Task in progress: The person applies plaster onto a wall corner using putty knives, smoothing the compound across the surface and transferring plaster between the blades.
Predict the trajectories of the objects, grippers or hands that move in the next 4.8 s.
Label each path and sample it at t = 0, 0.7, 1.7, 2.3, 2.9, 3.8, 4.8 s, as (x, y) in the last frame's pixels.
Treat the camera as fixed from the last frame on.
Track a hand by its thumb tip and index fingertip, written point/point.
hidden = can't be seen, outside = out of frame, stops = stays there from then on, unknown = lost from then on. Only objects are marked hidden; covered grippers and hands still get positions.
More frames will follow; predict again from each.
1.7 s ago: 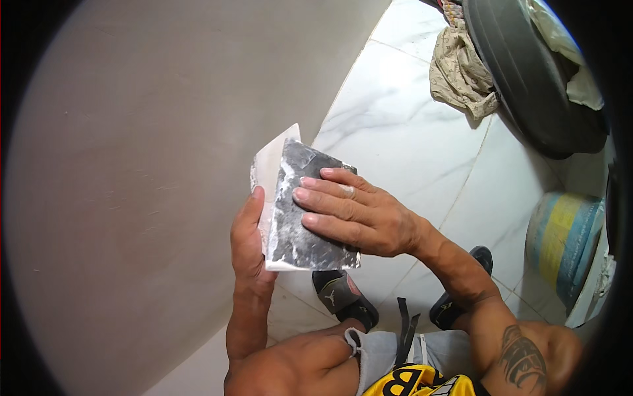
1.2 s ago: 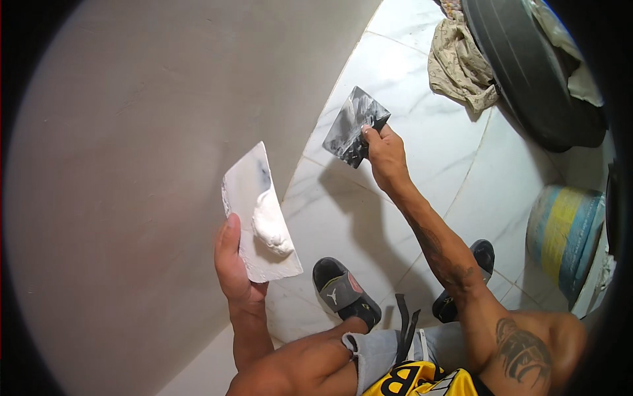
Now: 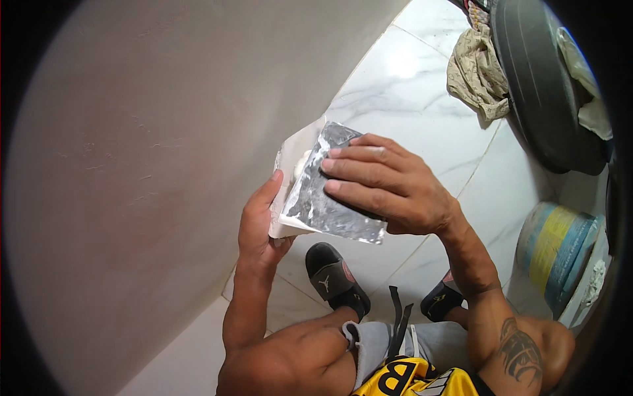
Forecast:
dark steel putty knife: (334, 186) (377, 179) (405, 6) outside (381, 10) outside (326, 33)
white plaster-coated putty knife: (294, 178) (304, 181) (308, 205) (306, 211) (303, 214) (305, 209) (307, 207)
left hand: (274, 171)/(299, 165) (282, 169)/(307, 165) (287, 196)/(306, 192) (284, 201)/(302, 197) (280, 204)/(300, 199) (282, 198)/(302, 194) (283, 195)/(304, 191)
right hand: (360, 193)/(333, 182) (393, 201)/(367, 194) (406, 15)/(400, 10) (357, 21)/outside (381, 14)/(378, 14) (375, 7)/outside (342, 54)/(343, 18)

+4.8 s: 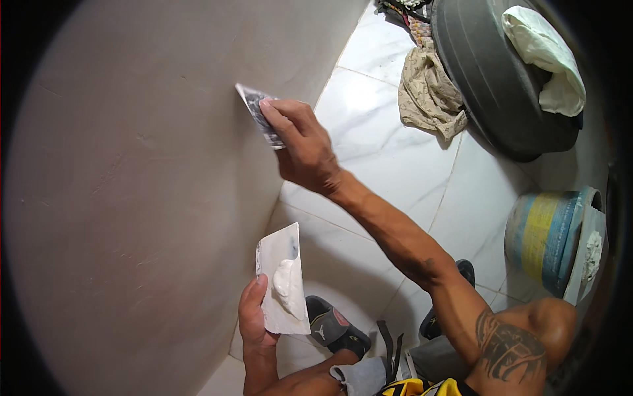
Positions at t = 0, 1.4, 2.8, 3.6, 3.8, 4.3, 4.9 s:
dark steel putty knife: (261, 116) (293, 89) (294, 73) (295, 86) (293, 117) (304, 100) (326, 110)
white plaster-coated putty knife: (282, 280) (278, 284) (274, 286) (274, 287) (275, 284) (271, 289) (268, 291)
left hand: (259, 275)/(277, 266) (255, 280)/(273, 270) (250, 282)/(267, 271) (249, 283)/(266, 271) (250, 280)/(266, 269) (245, 284)/(262, 275) (240, 287)/(257, 280)
right hand: (282, 131)/(271, 97) (299, 115)/(296, 90) (300, 97)/(297, 70) (300, 103)/(299, 82) (307, 128)/(301, 110) (304, 110)/(304, 100) (332, 106)/(326, 111)

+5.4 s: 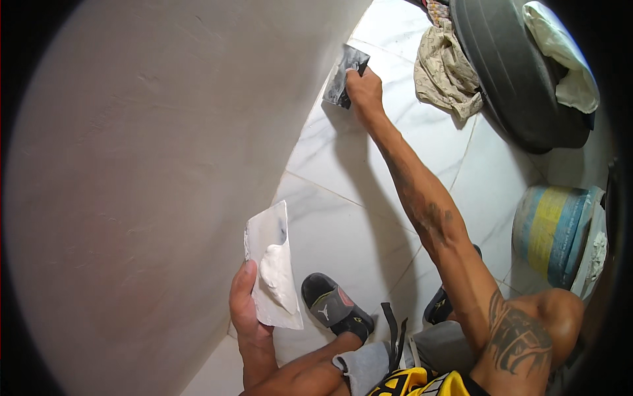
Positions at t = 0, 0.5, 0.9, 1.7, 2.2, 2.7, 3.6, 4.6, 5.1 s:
dark steel putty knife: (345, 75) (330, 69) (279, 103) (293, 78) (340, 110) (305, 102) (313, 150) (355, 164) (395, 146)
white plaster-coated putty knife: (273, 266) (274, 270) (276, 271) (274, 275) (276, 279) (273, 285) (270, 296) (268, 276) (294, 251)
left hand: (243, 260)/(261, 253) (247, 264)/(263, 252) (245, 262)/(263, 256) (243, 267)/(261, 262) (243, 271)/(263, 266) (239, 278)/(259, 273) (234, 289)/(255, 281) (237, 277)/(260, 269) (272, 252)/(289, 240)
right hand: (350, 72)/(344, 75) (326, 69)/(325, 69) (294, 132)/(287, 91) (305, 110)/(298, 74) (340, 105)/(334, 108) (303, 124)/(304, 103) (316, 143)/(308, 145) (361, 162)/(354, 160) (402, 150)/(391, 149)

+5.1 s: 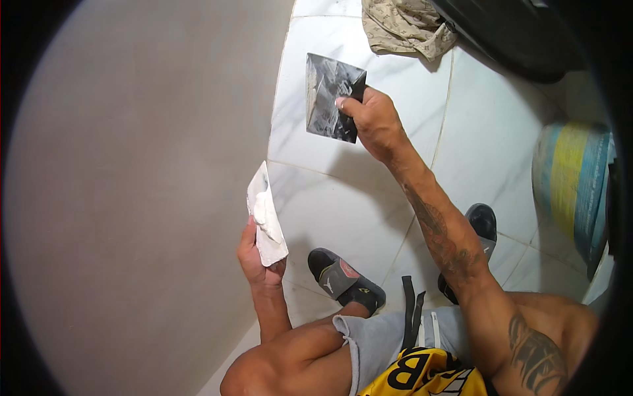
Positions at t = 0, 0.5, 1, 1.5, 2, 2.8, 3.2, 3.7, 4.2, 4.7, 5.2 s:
dark steel putty knife: (334, 98) (293, 73) (226, 189) (271, 91) (230, 173) (240, 156) (218, 87) (212, 183) (237, 135) (236, 172) outside
white plaster-coated putty knife: (266, 215) (257, 182) (218, 136) (155, 177) (169, 208) (209, 191) (215, 188) (184, 165) (204, 189) (215, 198) (236, 221)
left hand: (246, 217)/(261, 205) (237, 183)/(250, 171) (207, 178)/(230, 159) (134, 211)/(144, 183) (172, 240)/(153, 221) (217, 218)/(197, 206) (201, 203)/(203, 185) (174, 202)/(192, 174) (179, 194)/(199, 176) (188, 195)/(213, 177) (209, 218)/(231, 204)
right hand: (339, 99)/(335, 102) (302, 81)/(290, 76) (257, 210)/(215, 211) (289, 100)/(270, 84) (246, 148)/(234, 147) (252, 120)/(242, 126) (246, 101)/(232, 74) (249, 200)/(195, 207) (273, 135)/(217, 141) (265, 193)/(231, 193) outside

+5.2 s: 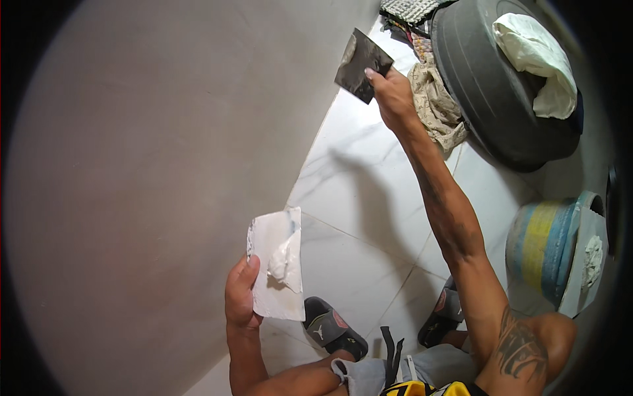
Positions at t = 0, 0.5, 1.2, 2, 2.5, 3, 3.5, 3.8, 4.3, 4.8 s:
dark steel putty knife: (362, 65) (326, 35) (341, 63) (336, 48) (290, 49) (288, 50) (331, 69) (313, 60) (294, 46) (298, 101)
white plaster-coated putty knife: (276, 264) (278, 277) (276, 287) (272, 284) (272, 279) (276, 280) (276, 285) (274, 283) (273, 285) (269, 286)
left hand: (251, 256)/(272, 247) (255, 269)/(275, 259) (252, 278)/(270, 265) (248, 276)/(266, 263) (248, 271)/(267, 258) (250, 271)/(268, 258) (252, 278)/(270, 263) (250, 277)/(268, 262) (248, 276)/(266, 263) (244, 279)/(262, 263)
right hand: (365, 71)/(359, 64) (330, 55)/(327, 31) (344, 53)/(345, 60) (339, 38)/(341, 46) (309, 71)/(290, 46) (305, 77)/(293, 46) (334, 64)/(331, 69) (324, 65)/(322, 64) (303, 68)/(292, 38) (307, 110)/(291, 83)

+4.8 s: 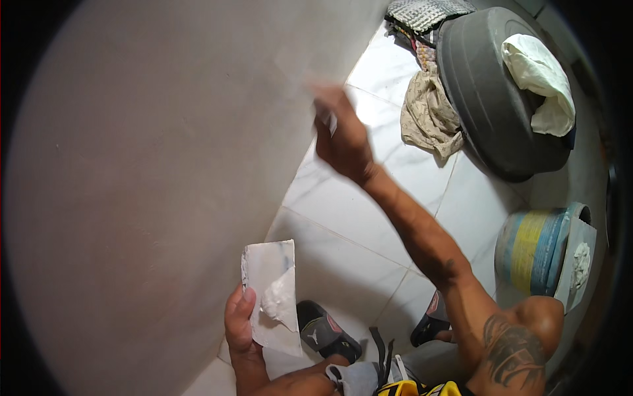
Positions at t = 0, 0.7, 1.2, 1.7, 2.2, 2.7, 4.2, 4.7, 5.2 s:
dark steel putty knife: (315, 97) (267, 142) (336, 27) (271, 158) (330, 84) (279, 160) (338, 61) (278, 148) (296, 117)
right hand: (322, 108)/(312, 77) (302, 144)/(275, 121) (337, 49)/(333, 29) (293, 182)/(274, 148) (330, 84)/(325, 83) (299, 174)/(289, 148) (340, 74)/(337, 67) (294, 167)/(285, 142) (296, 120)/(295, 115)

